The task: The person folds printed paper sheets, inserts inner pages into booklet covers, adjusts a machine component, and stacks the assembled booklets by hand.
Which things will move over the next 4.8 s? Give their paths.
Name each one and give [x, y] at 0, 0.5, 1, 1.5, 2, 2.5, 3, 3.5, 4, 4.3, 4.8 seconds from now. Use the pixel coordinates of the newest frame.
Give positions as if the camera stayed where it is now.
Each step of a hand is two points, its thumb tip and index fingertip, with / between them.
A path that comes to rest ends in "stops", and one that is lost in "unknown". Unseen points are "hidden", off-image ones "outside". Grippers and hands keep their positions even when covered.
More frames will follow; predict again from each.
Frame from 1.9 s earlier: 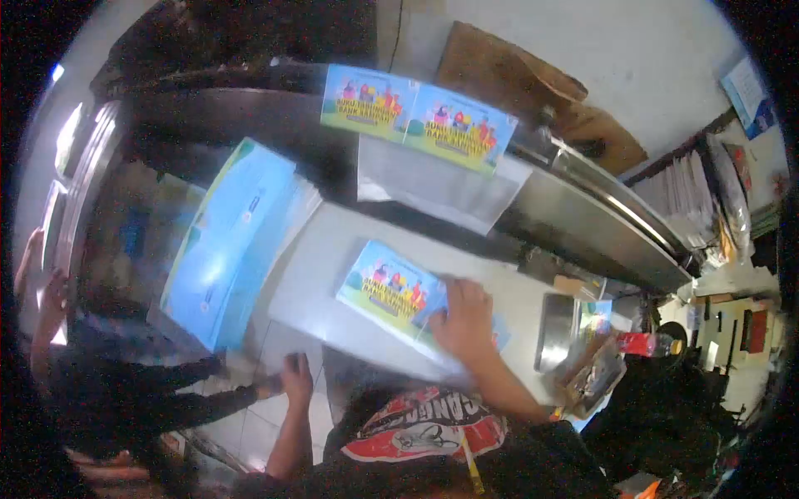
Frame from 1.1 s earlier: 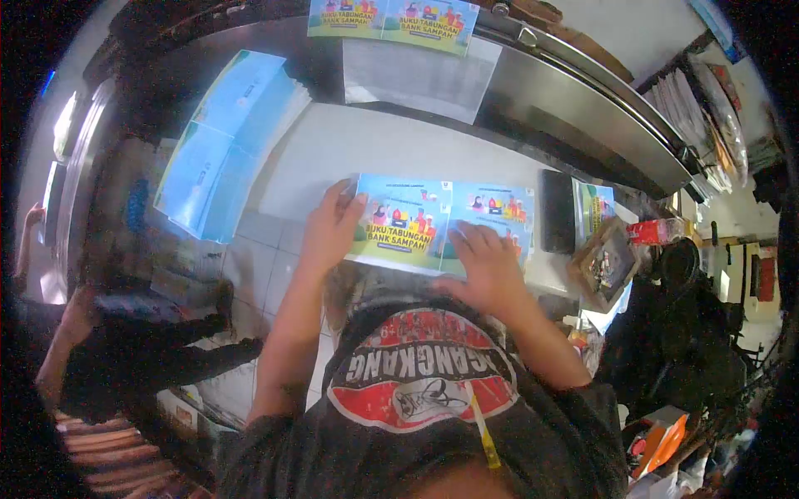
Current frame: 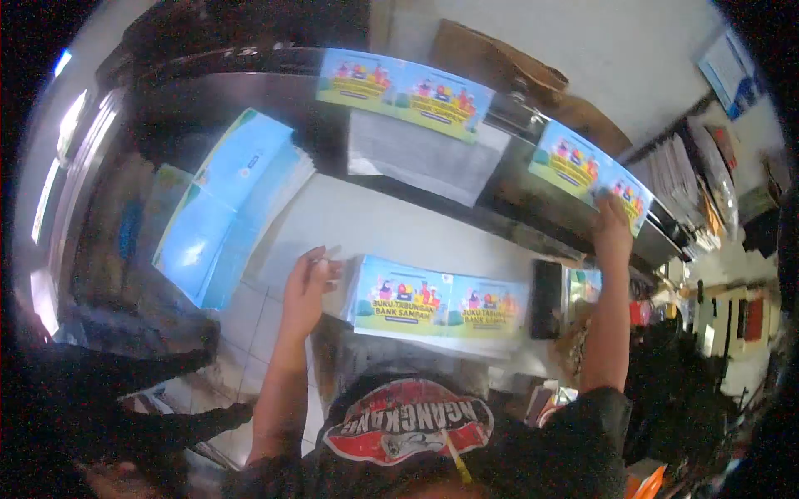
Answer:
blue and green booklet: [591, 177] [237, 71] stops
blue and green booklet: [442, 303] [442, 303] [442, 303] [442, 303] [437, 284] [588, 170] [435, 104] stops
blue and green booklet: hidden hidden hidden hidden hidden [442, 307] [442, 307] [442, 307] [442, 307] [548, 236] [602, 152]
white folded inner pages: hidden hidden hidden hidden hidden hidden hidden hidden hidden [501, 294] [497, 253]
left hand: [322, 263]/[325, 250] [345, 222]/[342, 206] [361, 232]/[356, 216] [357, 233]/[354, 216] [347, 227]/[346, 210] [341, 221]/[341, 207] [345, 224]/[343, 209] [343, 227]/[341, 210] [343, 227]/[341, 211] [344, 224]/[341, 209] [491, 228]/[492, 189]
right hand: [603, 221]/[599, 195] [440, 351]/[447, 301] [445, 352]/[450, 304] [441, 349]/[449, 302] [507, 299]/[505, 286] [604, 231]/[601, 212] [449, 356]/[456, 312] [451, 351]/[454, 307] [454, 349]/[454, 307] [620, 263]/[621, 251] [641, 201]/[638, 178]

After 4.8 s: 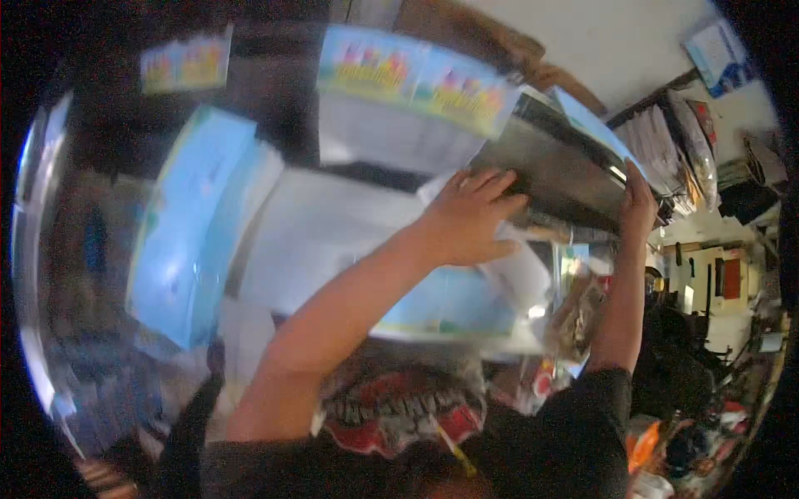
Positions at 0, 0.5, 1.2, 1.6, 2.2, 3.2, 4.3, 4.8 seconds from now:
blue and green booklet: [593, 131] [601, 178] [485, 236] [486, 248] [452, 260] [439, 285] [440, 286] [561, 197]
white folded inner pages: [499, 249] [488, 243] [425, 301] [397, 319] [444, 295] [431, 324] [429, 319] [587, 274]
left hand: [492, 224]/[491, 180] [433, 205]/[424, 181] [348, 272]/[346, 254] [305, 367]/[253, 312] [504, 362]/[514, 340] [423, 347]/[421, 323] [381, 351]/[372, 338] [496, 326]/[469, 242]
right hand: [636, 186]/[633, 162] [675, 217]/[678, 200] [554, 248]/[548, 231] [549, 247]/[543, 231] [505, 269]/[495, 253] [477, 319]/[467, 299] [469, 330]/[458, 310] [543, 266]/[547, 236]

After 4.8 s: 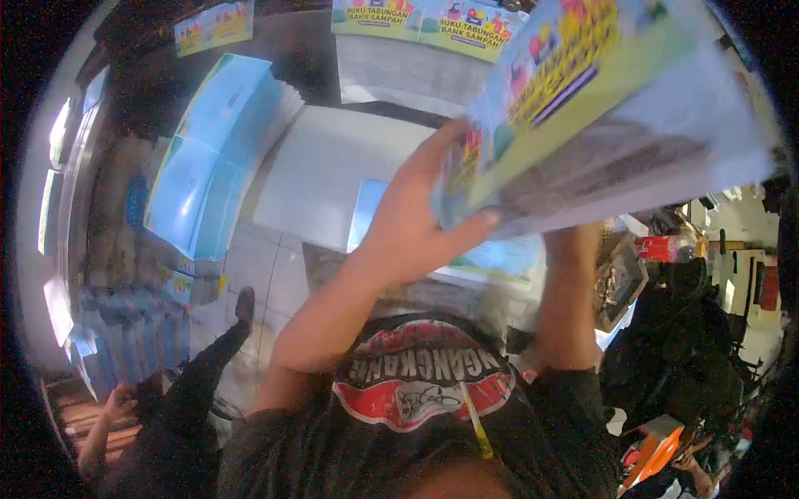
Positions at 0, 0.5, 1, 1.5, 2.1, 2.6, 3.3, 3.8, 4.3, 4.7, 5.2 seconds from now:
blue and green booklet: [574, 112] [535, 175] [515, 173] [530, 166] [488, 143] [455, 217] [447, 214] [440, 219] [432, 222] stops
white folded inner pages: [599, 175] hidden hidden hidden [476, 172] [436, 247] [426, 237] [443, 239] [437, 251] stops
left hand: [489, 229]/[448, 125] [486, 253]/[481, 162] [449, 269]/[452, 174] [418, 241]/[407, 140] [463, 213]/[455, 172] [411, 244]/[420, 235] [407, 241]/[426, 245] [419, 239]/[427, 242] [415, 239]/[422, 238] [422, 244]/[424, 237] [423, 245]/[425, 238]
right hand: [549, 169]/[553, 140] [543, 183]/[516, 158] [529, 199]/[571, 183] [614, 170]/[595, 132] [576, 177]/[558, 144] [475, 254]/[468, 227] [465, 265]/[463, 233] [476, 219]/[473, 193] [450, 244]/[464, 212] [456, 231]/[452, 212] [470, 233]/[459, 216]

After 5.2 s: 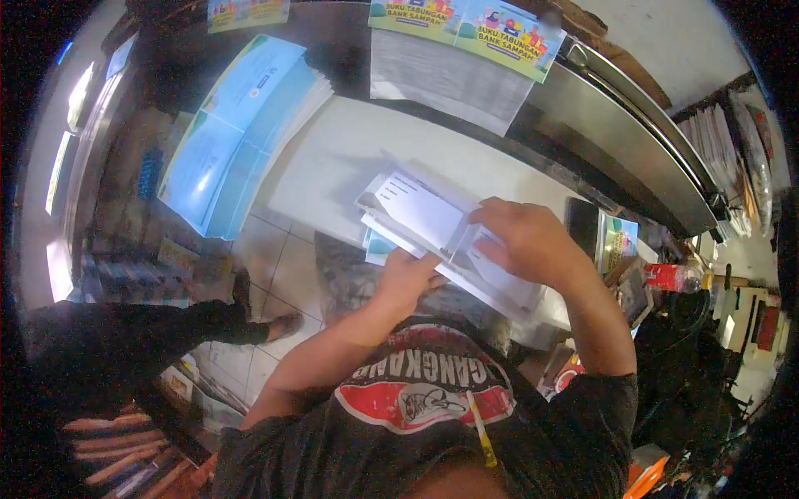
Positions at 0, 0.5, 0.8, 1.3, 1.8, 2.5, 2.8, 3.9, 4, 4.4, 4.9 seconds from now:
stack of printed booklets: [431, 256] [431, 256] [431, 256] [431, 256] [431, 256] [431, 256] [431, 256] [435, 198] [449, 220] [466, 228] [468, 241]
blue and green booklet: [456, 231] [475, 197] [484, 188] [470, 214] [457, 218] [607, 62] [627, 111] stops
white folded inner pages: [449, 259] [391, 232] [386, 220] [447, 224] [446, 225] hidden hidden hidden hidden hidden hidden
blue and green booklet: hidden hidden hidden hidden hidden hidden hidden [445, 189] [456, 214] [465, 226] [475, 240]
left hand: [439, 248]/[441, 241] [380, 248]/[377, 238] [412, 273]/[409, 247] [469, 301]/[453, 253] [462, 294]/[460, 242] [445, 288]/[451, 225] [378, 234]/[358, 196] [427, 258]/[454, 216] [445, 276]/[469, 237] [381, 212]/[359, 155] [405, 208]/[394, 185]
right hand: [488, 242]/[480, 223] [517, 199]/[492, 159] [513, 192]/[492, 158] [505, 210]/[485, 181] [478, 239]/[486, 192] [681, 129]/[676, 101] [647, 150]/[640, 119] [611, 236]/[554, 195] [543, 250]/[538, 220] [550, 275]/[567, 239] [550, 265]/[586, 234]

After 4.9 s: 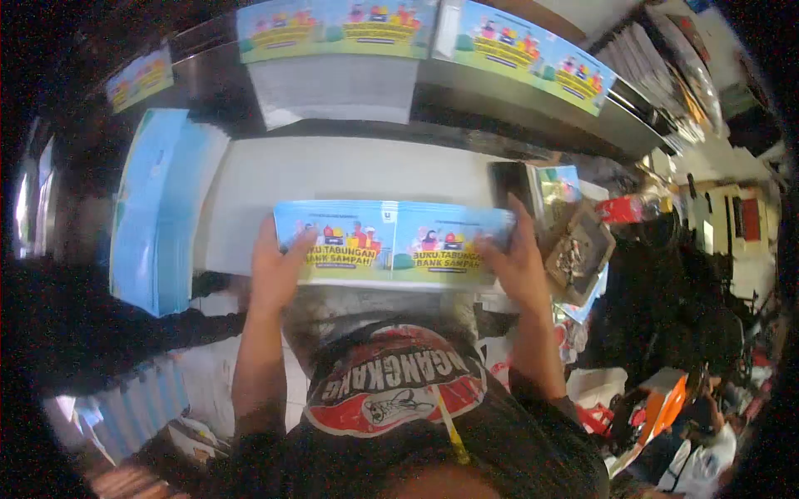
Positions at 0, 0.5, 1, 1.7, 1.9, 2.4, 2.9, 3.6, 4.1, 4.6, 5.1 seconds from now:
stack of printed booklets: [395, 242] [404, 253] [387, 246] [397, 248] [413, 246] [416, 249] [388, 248] stops
blue and green booklet: [531, 52] [531, 52] [531, 52] [531, 52] [534, 52] [573, 54] [186, 51] stops
blue and green booklet: [395, 242] [406, 259] [390, 255] [396, 258] [404, 257] [411, 255] [392, 246] [330, 232] [509, 13] [119, 91] [119, 91]
blue and green booklet: hidden hidden hidden hidden hidden hidden hidden hidden [370, 244] [370, 244] [354, 258]
left hand: [315, 234]/[301, 215] [295, 208]/[271, 192] [285, 186]/[273, 170] [371, 90]/[352, 68] [469, 34]/[439, 20] [504, 43]/[475, 21] [313, 119]/[309, 110] [315, 131]/[310, 121] stops
right hand: [479, 243]/[511, 198] [415, 302]/[413, 259] [415, 292]/[416, 244] [418, 291]/[415, 245] [426, 286]/[419, 241] [433, 276]/[419, 246] [418, 293]/[414, 245] [470, 253]/[472, 236] [590, 59]/[582, 35] [418, 270]/[412, 221] [407, 295]/[395, 246]

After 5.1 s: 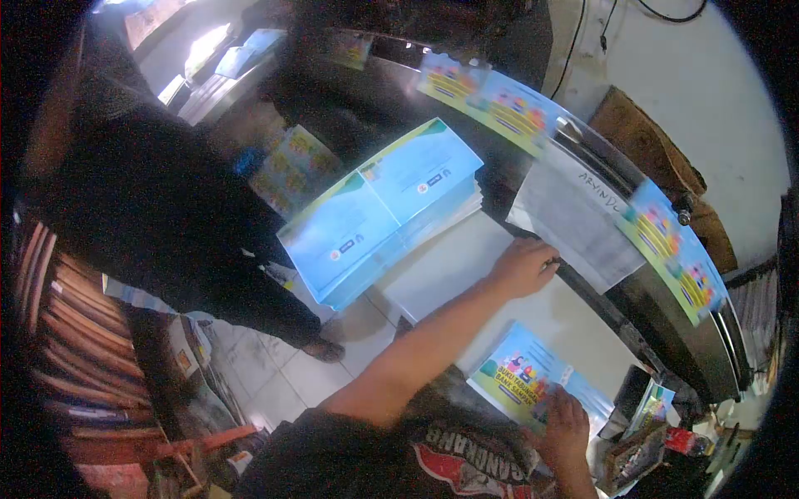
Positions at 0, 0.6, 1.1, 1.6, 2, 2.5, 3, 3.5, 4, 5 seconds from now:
blue and green booklet: [534, 392] [732, 282] [613, 186] [613, 186] [613, 186] [613, 186] [613, 186] [613, 186] [613, 186] hidden
blue and green booklet: hidden [542, 386] [539, 386] [558, 382] [725, 289] [613, 186] stops
blue and green booklet: hidden hidden hidden hidden [542, 382] [542, 382] [563, 380] [712, 306] [710, 314] [710, 314]
blue and green booklet: hidden hidden hidden hidden hidden hidden hidden [545, 383] [537, 386] [711, 309]
left hand: [555, 268]/[555, 257] [554, 265]/[554, 255] [555, 264]/[554, 255] [554, 266]/[553, 255] [554, 263]/[553, 253] [555, 264]/[553, 255] [554, 266]/[554, 256] [554, 263]/[554, 254] [555, 266]/[553, 256] [538, 256]/[537, 249]
right hand: [530, 430]/[552, 393] [736, 332]/[745, 310] [530, 425]/[557, 388] [616, 400]/[629, 379] [725, 337]/[732, 309] [566, 412]/[589, 374] [611, 394]/[617, 379] [707, 353]/[715, 329] [531, 431]/[553, 392] [693, 341]/[702, 321]

